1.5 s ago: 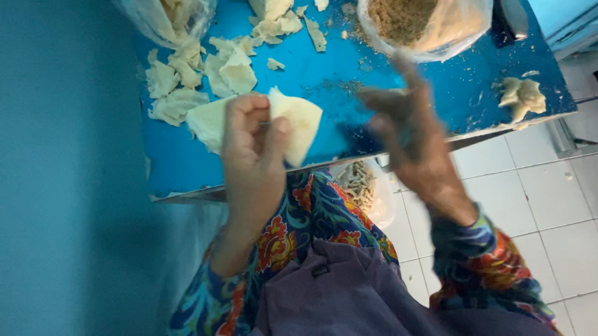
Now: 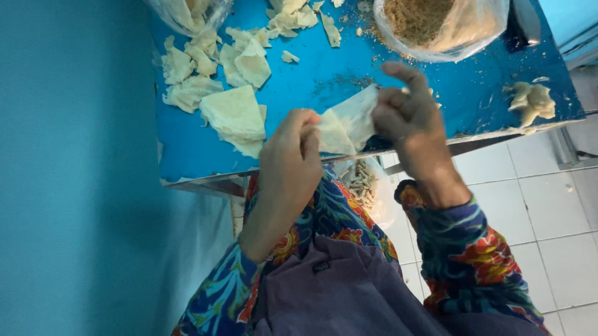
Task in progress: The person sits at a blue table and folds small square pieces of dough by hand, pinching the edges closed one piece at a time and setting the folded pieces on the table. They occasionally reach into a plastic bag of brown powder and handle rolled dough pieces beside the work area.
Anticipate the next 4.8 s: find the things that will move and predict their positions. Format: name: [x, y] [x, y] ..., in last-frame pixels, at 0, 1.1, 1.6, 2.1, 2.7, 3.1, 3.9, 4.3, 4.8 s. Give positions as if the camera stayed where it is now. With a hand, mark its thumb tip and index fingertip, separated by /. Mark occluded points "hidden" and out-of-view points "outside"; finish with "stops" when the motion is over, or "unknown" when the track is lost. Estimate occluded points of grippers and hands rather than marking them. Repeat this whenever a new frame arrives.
square dough wrapper: [357, 112] [334, 137] [336, 136] [336, 134] [338, 134] [337, 133] [336, 133] [326, 133] [337, 131]
square dough wrapper: [329, 134] [260, 128] stops
left hand: [315, 129]/[312, 115] [322, 172]/[324, 152] [317, 170]/[328, 150] [316, 169]/[332, 148] [315, 166]/[330, 148] [315, 167]/[329, 148] [316, 146]/[303, 139] [315, 146]/[302, 141] [314, 140]/[305, 141]
right hand: [376, 113]/[386, 70] [549, 159]/[522, 123] [490, 146]/[469, 135] [358, 124]/[330, 105] [396, 138]/[372, 137] [418, 23]/[409, 5] [415, 20]/outside [325, 136]/[322, 104] [368, 130]/[360, 96]

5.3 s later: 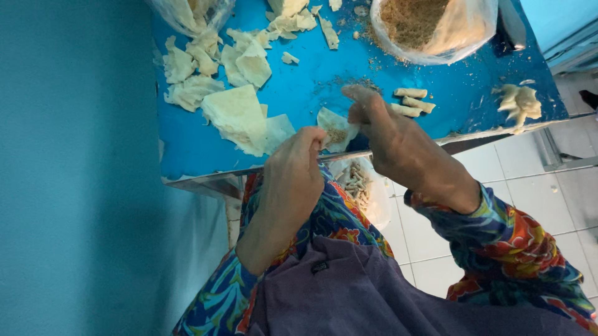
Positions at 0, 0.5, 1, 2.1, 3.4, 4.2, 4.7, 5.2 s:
square dough wrapper: [335, 131] [333, 129] [327, 123] [327, 123] [321, 119] [427, 122] stops
square dough wrapper: [273, 133] [273, 133] [273, 133] [273, 133] [291, 136] [354, 129] [334, 120] [327, 132]
left hand: [318, 142]/[320, 136] [324, 152]/[330, 138] [318, 137]/[322, 126] [317, 138]/[319, 127] [263, 130]/[266, 122] [335, 130]/[328, 99] [323, 130]/[334, 101] [300, 136]/[313, 116]
right hand: [369, 132]/[351, 91] [354, 145]/[335, 98] [330, 135]/[318, 81] [334, 135]/[330, 94] [330, 123]/[329, 84] [364, 131]/[381, 78] [342, 128]/[353, 70] [359, 132]/[373, 77]

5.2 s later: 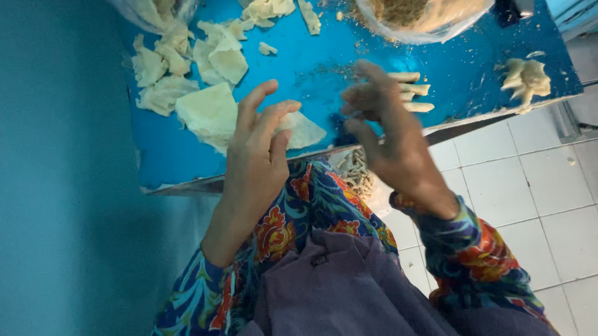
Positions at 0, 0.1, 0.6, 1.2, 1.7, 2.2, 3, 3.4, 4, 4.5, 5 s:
square dough wrapper: [301, 131] [315, 125] [315, 125] [315, 125] [335, 130] [335, 130] [306, 130] [304, 132] [307, 131] [316, 131] [314, 130]
left hand: [287, 130]/[299, 107] [292, 124]/[307, 104] [308, 91]/[318, 75] [303, 139]/[306, 118] [310, 169]/[309, 154] [305, 171]/[305, 154] [310, 166]/[310, 146] [309, 164]/[309, 145] [308, 159]/[308, 144] [308, 160]/[306, 148] [312, 164]/[309, 150]
right hand: [349, 122]/[358, 61] [334, 123]/[337, 62] [335, 103]/[330, 56] [348, 118]/[344, 61] [549, 132]/[533, 99] [537, 129]/[512, 99] [351, 121]/[326, 104] [359, 132]/[329, 139] [356, 128]/[323, 113] [402, 2]/outside [415, 0]/outside

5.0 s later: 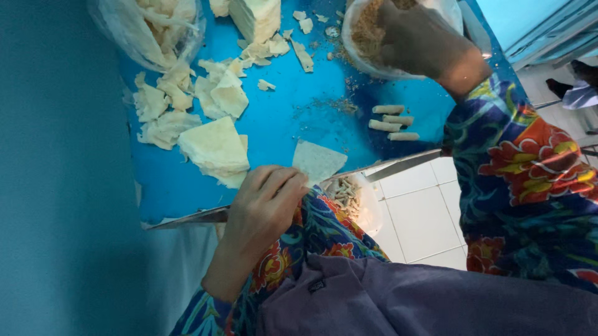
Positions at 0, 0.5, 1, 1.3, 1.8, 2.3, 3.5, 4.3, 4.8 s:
square dough wrapper: [318, 161] [316, 159] [315, 159] [306, 158] [308, 159] [308, 156] [303, 154] [304, 155] [297, 144]
left hand: [306, 190]/[303, 177] [304, 186]/[300, 175] [302, 184]/[297, 176] [302, 183]/[296, 175] [292, 182]/[295, 178] [300, 183]/[304, 170] [297, 155]/[298, 154] [296, 161]/[291, 161] [302, 154]/[270, 123]
right hand: [388, 42]/[388, 18] [377, 45]/[379, 2] [322, 140]/[324, 118] [321, 171]/[306, 155] [337, 160]/[323, 144] [335, 163]/[322, 142] [310, 155]/[286, 115] [319, 157]/[302, 121] [332, 161]/[300, 123]

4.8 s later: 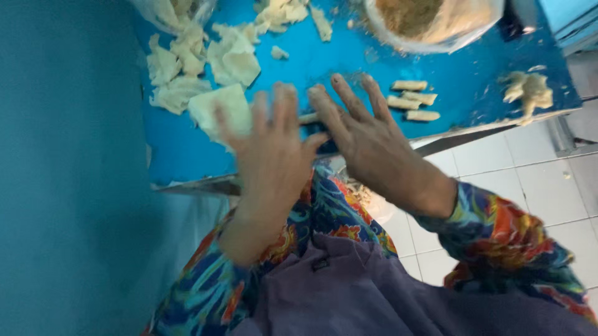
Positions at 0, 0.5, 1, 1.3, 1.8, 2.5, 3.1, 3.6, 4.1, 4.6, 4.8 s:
square dough wrapper: [311, 118] [413, 89] [417, 86] stops
square dough wrapper: hidden hidden hidden [280, 38] [295, 123] [309, 104] [315, 106] [324, 114] [353, 104] [323, 120] [323, 131]
square dough wrapper: hidden hidden hidden hidden hidden hidden hidden [325, 136] [283, 123] [228, 122] [228, 122]
left hand: [317, 130]/[285, 95] [227, 121]/[225, 130] [227, 99]/[219, 94] [237, 110]/[203, 86] [274, 123]/[281, 103] [309, 123]/[301, 110] [307, 121]/[311, 118] [315, 125]/[304, 115] [269, 107]/[272, 97] [309, 149]/[308, 136] [311, 162]/[311, 151]
right hand: [348, 140]/[316, 96] [418, 92]/[434, 55] [237, 106]/[220, 38] [299, 34]/outside [324, 138]/[328, 84] [322, 127]/[341, 75] [327, 126]/[351, 73] [342, 114]/[366, 62] [370, 97]/[379, 55] [370, 142]/[367, 99] [492, 124]/[483, 104]

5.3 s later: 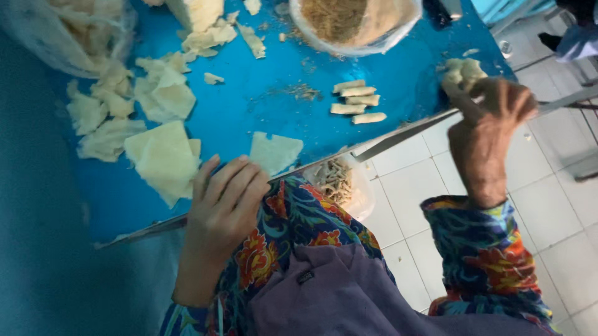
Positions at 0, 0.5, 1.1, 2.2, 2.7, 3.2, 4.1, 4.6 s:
square dough wrapper: [275, 152] [281, 148] [284, 144] [284, 143] [283, 145] [282, 147] [279, 147] [277, 147]
left hand: [265, 186]/[267, 176] [266, 183]/[272, 168] [267, 177]/[275, 163] [267, 178]/[273, 163] [269, 177]/[275, 165] [264, 161]/[250, 157] [260, 158]/[251, 159] [259, 169]/[260, 152]
right hand: [483, 112]/[451, 96] [465, 104]/[442, 94] [315, 132]/[286, 119] [345, 118]/[319, 111] [339, 12]/outside [339, 5]/outside [305, 137]/[286, 111] [303, 134]/[282, 105]

